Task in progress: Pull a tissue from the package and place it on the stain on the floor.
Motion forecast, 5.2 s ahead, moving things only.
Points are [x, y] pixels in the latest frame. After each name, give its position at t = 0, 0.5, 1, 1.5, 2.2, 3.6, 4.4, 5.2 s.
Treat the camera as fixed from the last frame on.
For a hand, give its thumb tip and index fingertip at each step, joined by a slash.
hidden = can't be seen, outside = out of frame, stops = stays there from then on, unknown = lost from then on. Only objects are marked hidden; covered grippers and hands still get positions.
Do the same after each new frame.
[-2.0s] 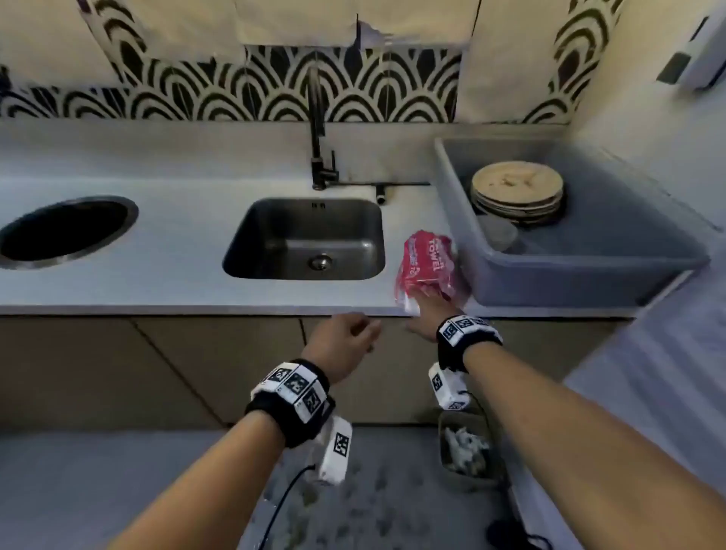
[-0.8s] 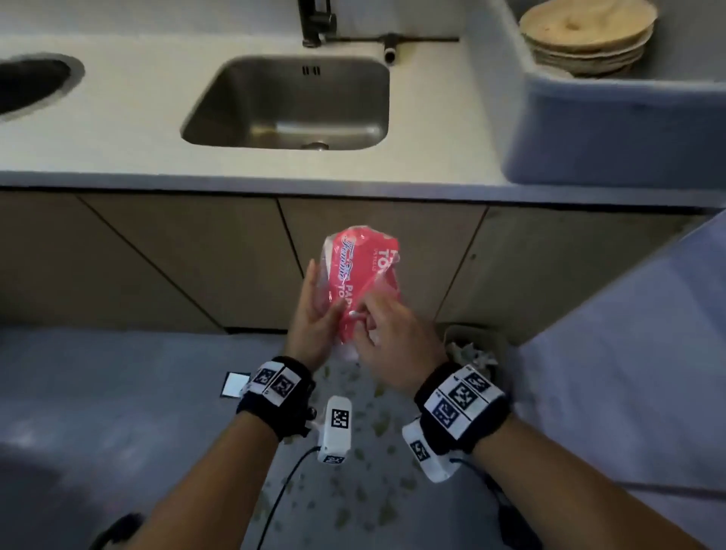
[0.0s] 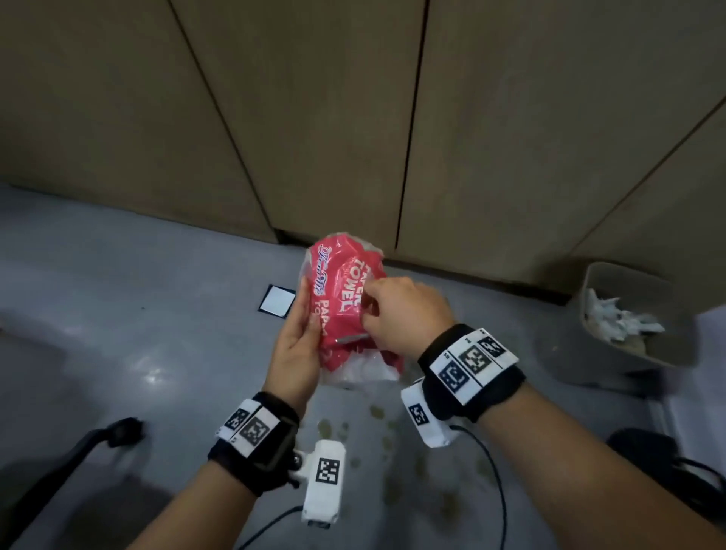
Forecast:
red plastic paper towel package: [346, 304] [307, 320] [307, 306] [312, 308] [315, 301] [338, 320] [361, 324] [350, 295]
white paper tissue: hidden hidden hidden hidden hidden [370, 286] [368, 312] [370, 329]
left hand: [321, 311]/[310, 273] [300, 342]/[300, 310] [303, 330]/[309, 303] [306, 317]/[328, 306] [309, 315]/[303, 291] [353, 342]/[324, 294] [384, 325]/[375, 302] [362, 311]/[359, 311]
right hand: [359, 305]/[364, 303] [310, 339]/[315, 322] [308, 327]/[315, 318] [315, 328]/[323, 326] [326, 310]/[323, 320] [407, 251]/[408, 264] [370, 315]/[380, 322] [379, 291]/[377, 296]

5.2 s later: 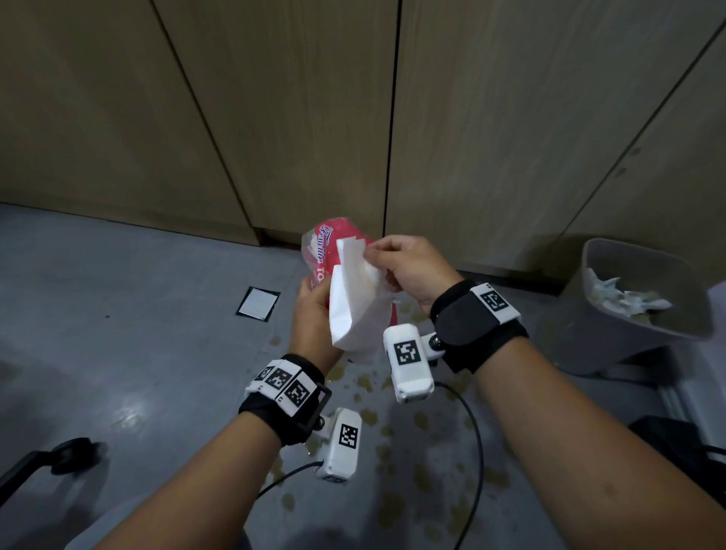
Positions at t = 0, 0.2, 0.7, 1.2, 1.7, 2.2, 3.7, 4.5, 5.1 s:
red plastic paper towel package: [331, 259] [339, 253] [358, 316] [337, 335] [372, 359] [372, 372] [362, 377] [329, 313] [284, 325]
white paper tissue: [356, 295] [360, 296] [385, 236] [449, 281] [477, 339] [494, 342] [500, 347] stops
white paper tissue: hidden hidden hidden [350, 287] [411, 311] [429, 324] [414, 331] [373, 314] [421, 305]
left hand: [346, 274]/[343, 278] [361, 282]/[361, 269] [353, 296]/[355, 295] [334, 316]/[331, 319] [376, 334]/[380, 327] [374, 347]/[364, 328] [365, 356]/[361, 341] [343, 327]/[334, 308] [291, 337]/[280, 309]
right hand: [365, 251]/[362, 257] [360, 254]/[363, 262] [448, 176]/[447, 182] [518, 229]/[515, 232] [533, 304]/[528, 307] [533, 314]/[551, 301] [477, 358]/[486, 345] [373, 279]/[389, 295] [456, 276]/[456, 287]

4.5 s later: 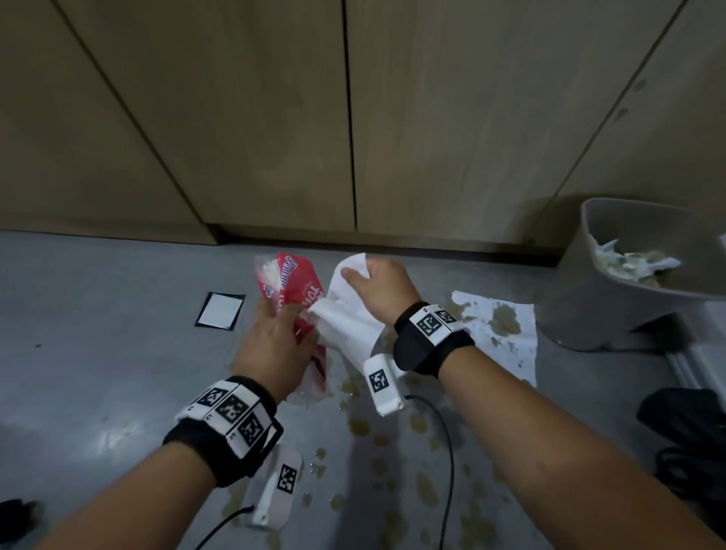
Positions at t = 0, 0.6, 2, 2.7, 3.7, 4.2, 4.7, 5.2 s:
red plastic paper towel package: [295, 315] [237, 338] [291, 358] [279, 359] [266, 329] [225, 302] [226, 266] [212, 310]
white paper tissue: [347, 312] [406, 293] [425, 318] [423, 317] [427, 310] stops
white paper tissue: hidden [264, 328] [330, 343] [315, 348] [292, 322] [251, 286] [260, 278] [256, 292]
left hand: [314, 331]/[300, 309] [247, 352]/[230, 318] [294, 372]/[295, 331] [284, 373]/[280, 332] [274, 339]/[264, 295] [251, 315]/[220, 270] [245, 288]/[210, 235] [225, 327]/[185, 285]
right hand: [344, 268]/[366, 286] [442, 256]/[443, 268] [423, 350]/[424, 339] [408, 348]/[417, 349] [324, 269]/[327, 303] [259, 256]/[269, 271] [250, 263]/[263, 271] [283, 264]/[285, 270]

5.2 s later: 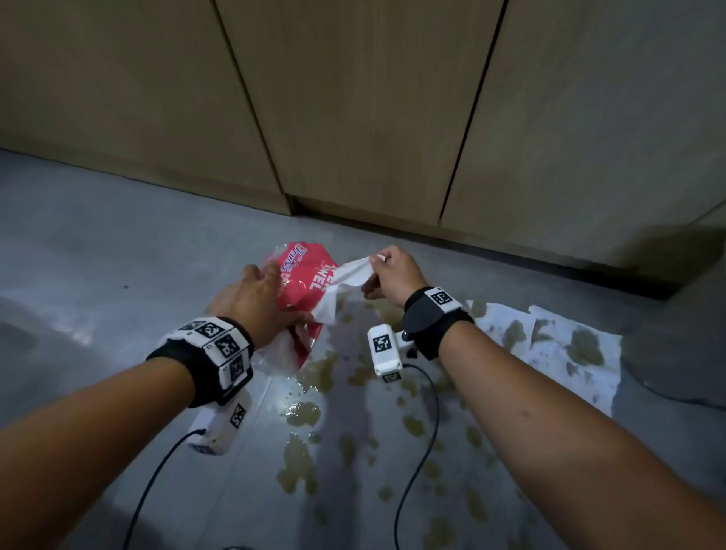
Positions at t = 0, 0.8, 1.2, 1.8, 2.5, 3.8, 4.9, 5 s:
red plastic paper towel package: [301, 293] [301, 283] [315, 277] [289, 279] [256, 318] [304, 274] [238, 297] [230, 304]
white paper tissue: [346, 281] [339, 278] [379, 270] [361, 272] [420, 295] [401, 291] stops
white paper tissue: hidden hidden hidden hidden [304, 286] [335, 264] [341, 272] [332, 276]
left hand: [313, 313]/[277, 262] [316, 307]/[293, 276] [315, 291]/[286, 256] [283, 285]/[285, 257] [256, 308]/[250, 282] [311, 293]/[302, 254] [226, 282]/[223, 267] [218, 289]/[215, 275]
right hand: [374, 255]/[373, 262] [360, 253]/[359, 261] [411, 245]/[411, 251] [411, 246]/[413, 252] [461, 291]/[472, 291] [351, 244]/[351, 263] [371, 250]/[374, 259] [359, 250]/[365, 257]

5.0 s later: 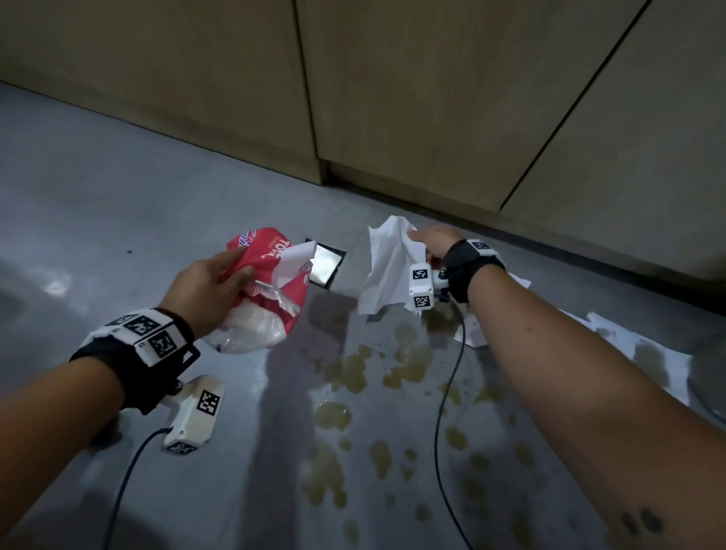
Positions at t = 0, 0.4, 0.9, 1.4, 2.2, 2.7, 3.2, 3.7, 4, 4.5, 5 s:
red plastic paper towel package: [263, 288] [254, 313] [267, 315] [288, 295] [330, 266] [351, 259] [320, 272] [323, 262] [330, 274] [361, 287] [270, 290]
white paper tissue: [389, 265] [393, 261] [400, 261] [434, 270] stops
white paper tissue: [294, 261] [283, 289] [303, 292] [321, 278] [380, 238] [406, 226] [377, 260] [398, 250] [414, 240] [417, 244] [416, 207]
left hand: [251, 270]/[245, 251] [242, 293]/[238, 274] [260, 293]/[257, 272] [284, 275]/[279, 253] [321, 252]/[310, 237] [351, 249]/[329, 250] [350, 316]/[323, 238] [346, 301]/[316, 216] [349, 267]/[329, 232] [357, 218]/[370, 262] [241, 256]/[248, 282]
right hand: [409, 234]/[418, 244] [427, 208]/[442, 210] [371, 291]/[386, 268] [358, 265]/[363, 294] [407, 210]/[408, 228] [456, 188]/[447, 207] [411, 188]/[409, 209] [450, 179]/[455, 203] [468, 174]/[466, 195] [417, 174]/[420, 196] [511, 180]/[505, 196]

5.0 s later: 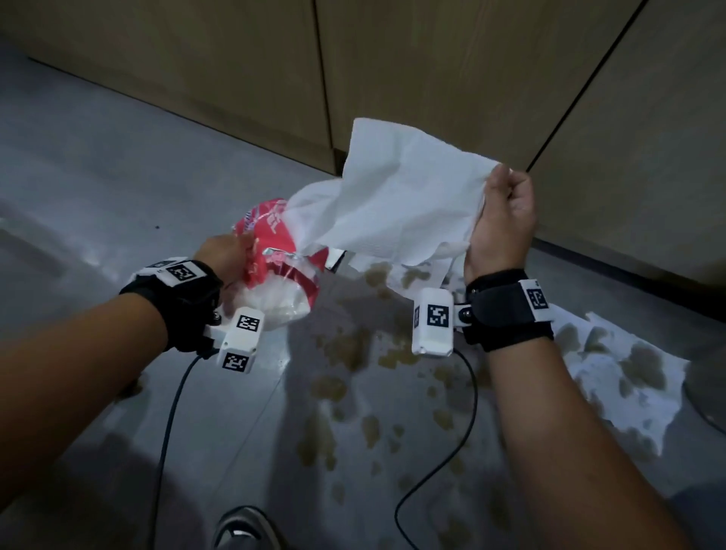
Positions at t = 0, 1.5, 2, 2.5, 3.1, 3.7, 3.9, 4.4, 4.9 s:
red plastic paper towel package: [276, 263] [242, 290] [296, 271] [330, 268] [321, 271] [324, 273] [330, 274] [327, 280] [339, 280]
white paper tissue: [408, 193] [370, 303] [372, 318] stops
white paper tissue: [311, 213] [298, 251] [361, 263] [405, 257] [457, 280] [436, 348] stops
left hand: [252, 231]/[257, 255] [226, 250]/[230, 271] [286, 225]/[285, 244] [319, 224]/[322, 243] [314, 223]/[315, 241] [315, 223]/[318, 240] [324, 223]/[328, 238] [322, 228]/[327, 239] [337, 227]/[341, 239]
right hand: [497, 171]/[490, 185] [342, 337]/[350, 308] [394, 225]/[373, 274] [444, 240]/[436, 265] [536, 259]/[518, 279] [497, 334]/[521, 329] [443, 342]/[461, 313] [434, 375]/[434, 360] [443, 385]/[450, 377]

